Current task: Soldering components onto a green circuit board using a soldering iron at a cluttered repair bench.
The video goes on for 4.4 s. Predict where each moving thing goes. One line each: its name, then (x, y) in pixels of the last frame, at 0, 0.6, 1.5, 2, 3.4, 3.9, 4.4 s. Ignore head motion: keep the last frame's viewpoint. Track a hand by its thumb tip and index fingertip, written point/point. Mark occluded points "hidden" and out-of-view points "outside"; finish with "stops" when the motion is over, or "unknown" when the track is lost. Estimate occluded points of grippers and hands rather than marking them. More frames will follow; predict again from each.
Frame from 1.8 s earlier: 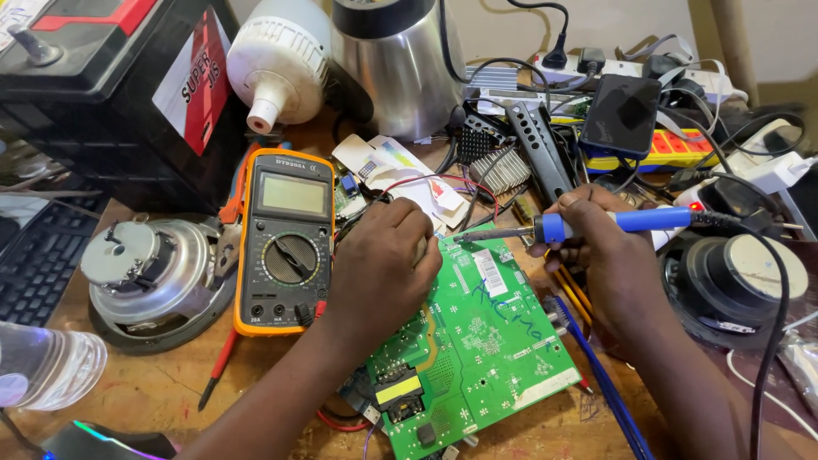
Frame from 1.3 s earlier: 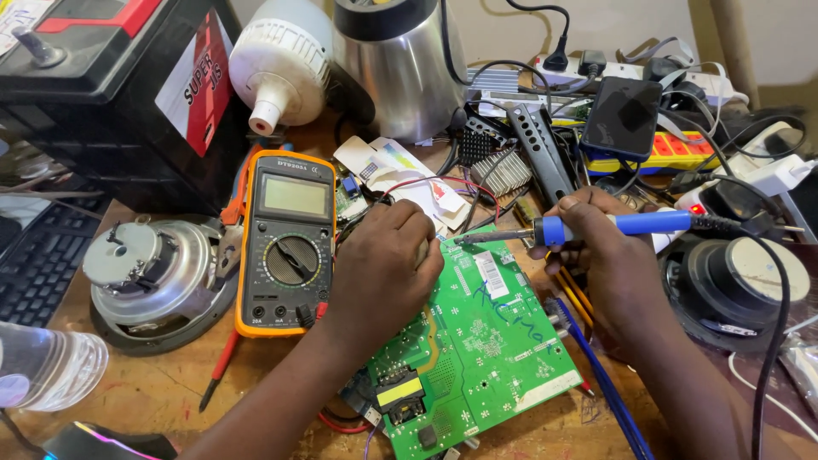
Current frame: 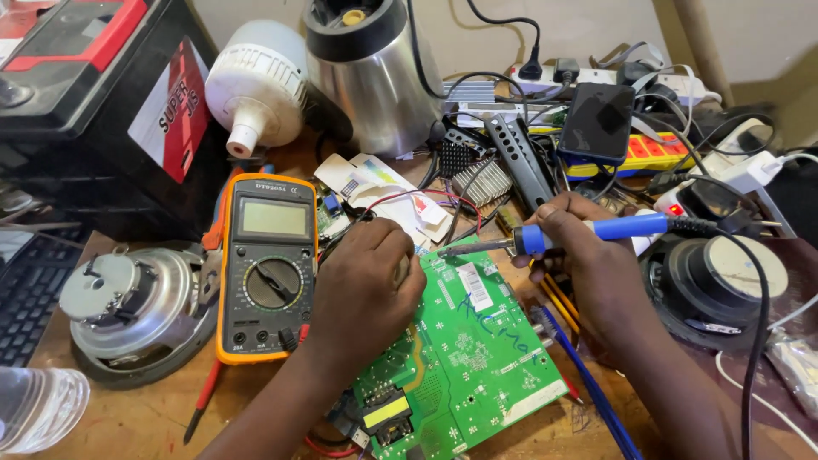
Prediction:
blue soldering iron: (556, 236) (559, 232) (560, 231) (560, 232) (559, 233) (559, 233) (570, 221)
white solder wire spool: (400, 270) (402, 269) (403, 267) (405, 269) (405, 269) (404, 270) (375, 237)
left hand: (413, 261)/(404, 265) (410, 262)/(401, 265) (417, 256)/(407, 262) (415, 258)/(407, 264) (417, 261)/(408, 266) (417, 258)/(409, 262) (407, 235)/(384, 212)
right hand: (545, 217)/(540, 230) (550, 215)/(543, 220) (548, 211)/(544, 223) (549, 211)/(542, 229) (550, 209)/(540, 226) (550, 211)/(543, 225) (558, 190)/(547, 215)

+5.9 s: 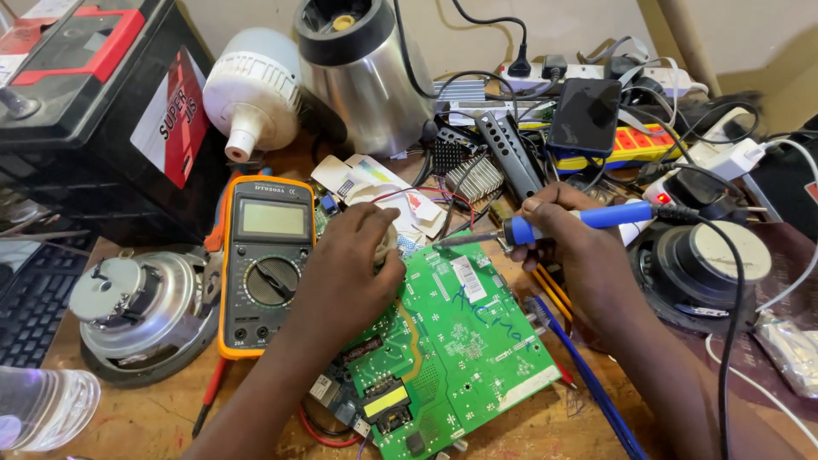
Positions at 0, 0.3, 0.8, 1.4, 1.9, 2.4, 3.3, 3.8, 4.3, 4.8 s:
blue soldering iron: (544, 226) (535, 218) (570, 211) (668, 160) (713, 378) (717, 388) (765, 380) stops
green circuit board: (450, 348) (450, 348) (450, 348) (450, 348) (450, 348) (450, 348) (450, 348) (432, 347) (472, 308) (462, 258)
white solder wire spool: (385, 245) (384, 245) (381, 241) (381, 241) (378, 241) (375, 239) (372, 236) (373, 233) (350, 215) (350, 225)
left hand: (392, 255)/(394, 210) (396, 250)/(393, 214) (398, 249)/(383, 211) (398, 248)/(381, 214) (392, 251)/(377, 215) (390, 250)/(377, 212) (391, 250)/(377, 212) (391, 237)/(381, 200) (372, 213)/(355, 177) (343, 226)/(366, 196)
right hand: (530, 206)/(530, 221) (518, 199)/(516, 209) (554, 190)/(553, 213) (640, 147)/(646, 130) (672, 386)/(661, 354) (715, 415)/(682, 369) (618, 438)/(592, 421) (481, 257)/(478, 241) (523, 237)/(517, 221) (545, 220)/(538, 191)

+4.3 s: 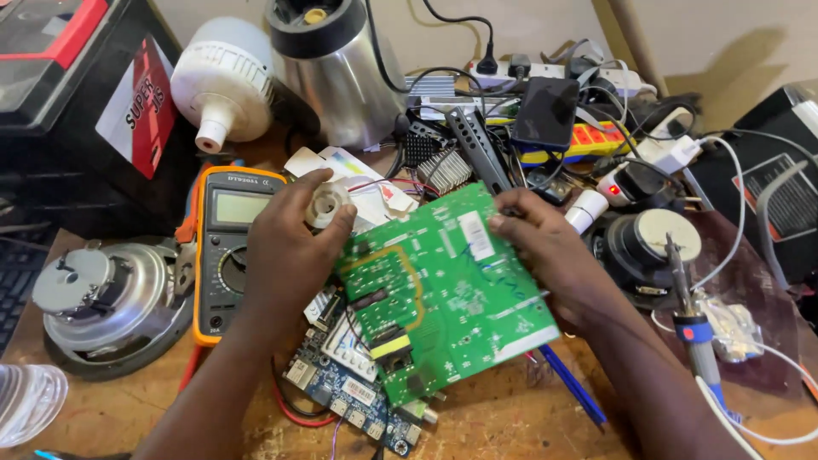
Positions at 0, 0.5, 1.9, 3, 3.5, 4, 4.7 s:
green circuit board: (444, 293) (434, 246) (439, 250) (437, 264) (431, 278) (431, 278) (424, 274)
white solder wire spool: (326, 206) (326, 216) hidden (425, 184) hidden hidden (377, 207)
left hand: (347, 204)/(330, 169) (319, 217)/(341, 187) (421, 147)/(426, 127) (454, 155)/(467, 154) (486, 208)/(496, 193) (492, 224)/(487, 213) (416, 191)/(426, 187)
right hand: (491, 226)/(485, 212) (510, 210)/(504, 183) (512, 225)/(508, 182) (504, 226)/(507, 186) (511, 205)/(511, 180) (500, 208)/(499, 209) (504, 216)/(496, 207)

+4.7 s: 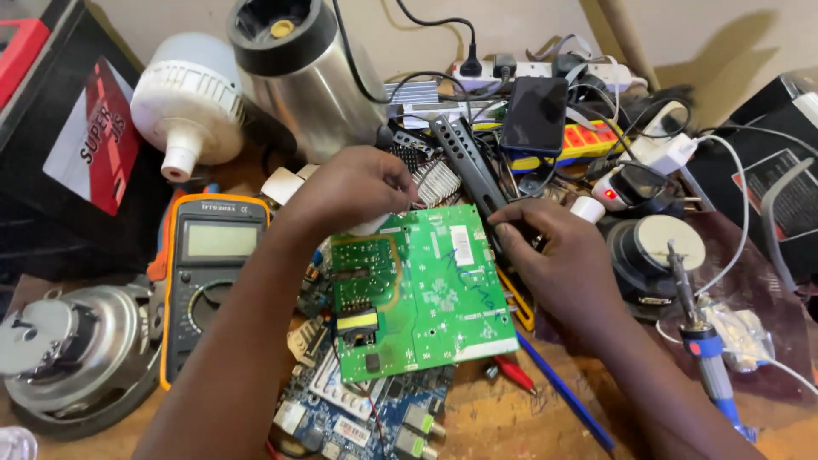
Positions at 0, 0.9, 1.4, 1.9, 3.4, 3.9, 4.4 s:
green circuit board: (421, 293) (419, 302) (422, 321) (426, 318) (424, 319) (424, 319) (423, 327)
white solder wire spool: (367, 221) (377, 231) (388, 235) (377, 230) (311, 241) hidden hidden
left hand: (407, 202)/(418, 197) (416, 208)/(419, 210) (429, 220)/(438, 219) (414, 215)/(436, 215) (346, 219)/(365, 221) (428, 216)/(438, 214) (452, 249)/(462, 243)
right hand: (503, 226)/(494, 216) (485, 245)/(477, 210) (487, 244)/(478, 197) (490, 247)/(482, 213) (506, 230)/(494, 213) (525, 217)/(507, 203) (636, 256)/(614, 238)

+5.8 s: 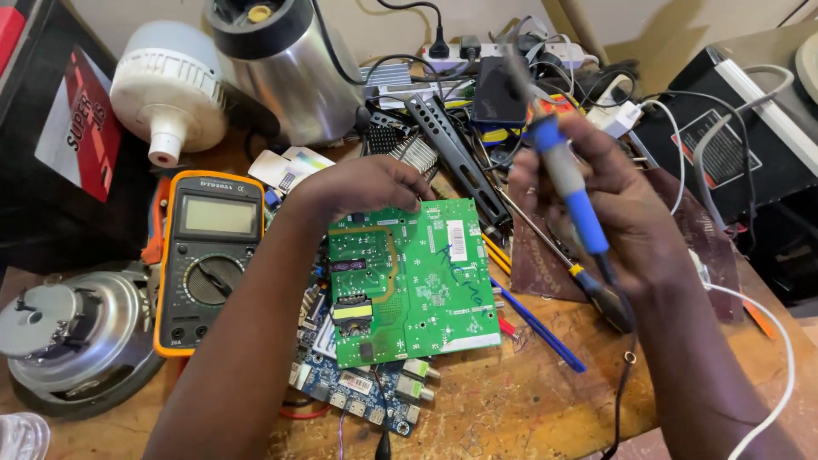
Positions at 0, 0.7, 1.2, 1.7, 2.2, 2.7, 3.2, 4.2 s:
blue soldering iron: (557, 156) (547, 173) (541, 178) (539, 177) (541, 178) (539, 178) (539, 179) (536, 170)
left hand: (415, 209)/(430, 203) (419, 204)/(426, 209) (422, 206)/(428, 208) (421, 204)/(427, 206) (421, 204)/(428, 207) (421, 205)/(428, 207) (421, 207)/(429, 208) (406, 156)/(417, 166)
right hand: (561, 203)/(565, 123) (557, 142)/(533, 164) (550, 149)/(529, 168) (547, 147)/(526, 167) (551, 150)/(529, 167) (549, 148)/(526, 168) (547, 149)/(526, 166) (543, 141)/(521, 161)

